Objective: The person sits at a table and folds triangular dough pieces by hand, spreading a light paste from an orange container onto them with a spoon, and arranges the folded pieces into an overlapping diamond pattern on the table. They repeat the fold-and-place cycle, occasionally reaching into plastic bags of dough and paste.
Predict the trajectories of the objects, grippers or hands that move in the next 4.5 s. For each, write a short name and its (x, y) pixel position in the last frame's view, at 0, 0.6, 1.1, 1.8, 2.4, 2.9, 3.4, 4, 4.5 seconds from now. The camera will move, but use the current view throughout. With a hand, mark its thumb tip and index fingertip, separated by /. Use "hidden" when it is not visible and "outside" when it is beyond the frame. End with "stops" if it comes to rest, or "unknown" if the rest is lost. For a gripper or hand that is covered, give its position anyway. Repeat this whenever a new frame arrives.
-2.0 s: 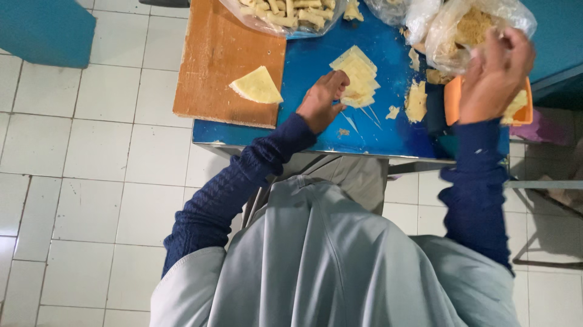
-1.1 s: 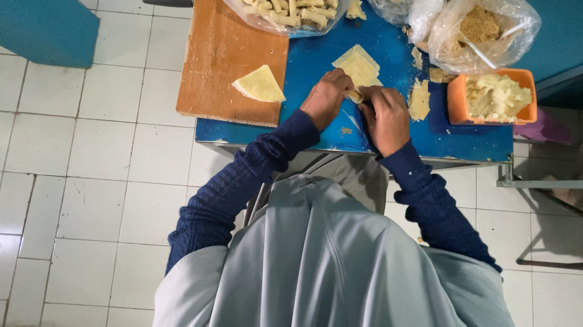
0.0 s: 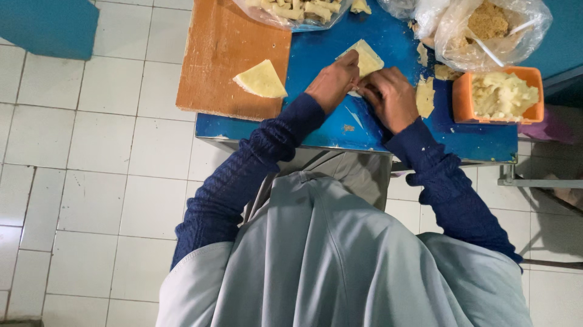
white plastic spoon: (485, 48) (485, 48) (485, 48) (485, 48) (485, 48) (485, 48) (485, 48) (486, 30) (487, 32)
left hand: (356, 88)/(352, 82) (349, 82)/(352, 73) (340, 106)/(353, 88) (336, 96)/(346, 86) (335, 91)/(347, 81) (344, 82)/(339, 69) (343, 83)/(338, 71) (339, 81)/(343, 75) (339, 85)/(346, 69)
right hand: (359, 90)/(363, 85) (371, 91)/(366, 78) (371, 73)/(360, 40) (364, 136)/(357, 115) (332, 158)/(341, 122) (362, 99)/(360, 76) (416, 86)/(418, 79) (499, 44)/(494, 38) (498, 40)/(497, 29)

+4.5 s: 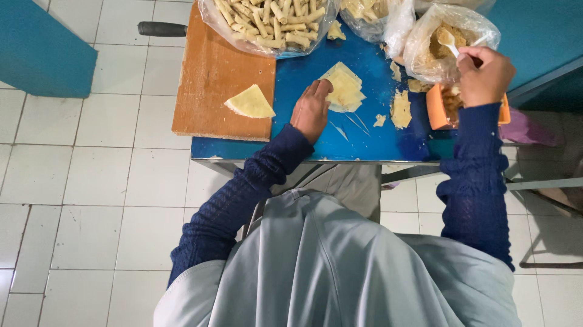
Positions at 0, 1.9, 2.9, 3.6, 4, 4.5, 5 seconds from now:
left hand: (325, 103)/(329, 89) (334, 106)/(338, 91) (339, 114)/(339, 96) (338, 102)/(337, 97) (337, 95)/(336, 92) (336, 92)/(336, 87) (329, 109)/(338, 99)
right hand: (464, 55)/(462, 46) (411, 89)/(408, 86) (353, 105)/(352, 101) (347, 103)/(347, 97) (347, 99)/(348, 94) (346, 97)/(346, 92) (353, 100)/(348, 92)

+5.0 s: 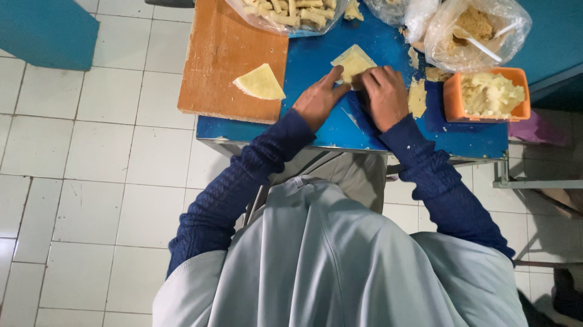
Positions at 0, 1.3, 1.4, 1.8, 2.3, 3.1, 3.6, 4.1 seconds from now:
white plastic spoon: (477, 44) (477, 44) (477, 44) (477, 38) (484, 41) (474, 46) (440, 60) (373, 77)
left hand: (339, 96)/(349, 85) (340, 104)/(347, 93) (342, 103)/(345, 92) (340, 100)/(342, 92) (339, 101)/(341, 94) (337, 96)/(340, 89) (336, 83)/(328, 73) (338, 78)/(333, 70)

